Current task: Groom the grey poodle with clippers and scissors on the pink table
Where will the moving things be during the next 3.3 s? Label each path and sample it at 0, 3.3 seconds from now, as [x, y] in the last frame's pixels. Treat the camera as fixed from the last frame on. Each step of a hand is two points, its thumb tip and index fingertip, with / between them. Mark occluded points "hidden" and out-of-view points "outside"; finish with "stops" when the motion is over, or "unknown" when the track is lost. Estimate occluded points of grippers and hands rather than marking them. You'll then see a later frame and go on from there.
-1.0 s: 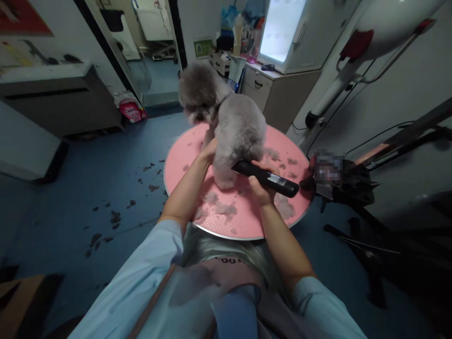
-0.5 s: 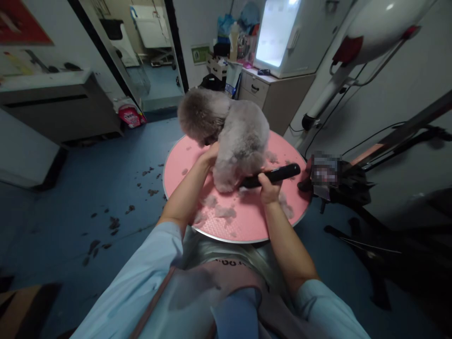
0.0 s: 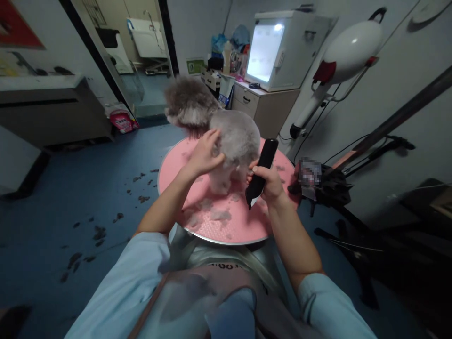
black and white hair clippers: [262, 171] [266, 203]
right hand: [249, 167]/[249, 166] [265, 202]/[264, 201]

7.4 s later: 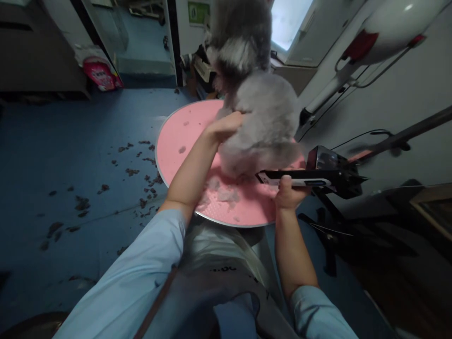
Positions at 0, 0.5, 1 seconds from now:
black and white hair clippers: [295, 179] [299, 205] [337, 152]
grey poodle: [258, 113] [247, 112] [237, 110]
right hand: [284, 171]/[290, 172] [306, 196]/[291, 198] [310, 149]/[313, 144]

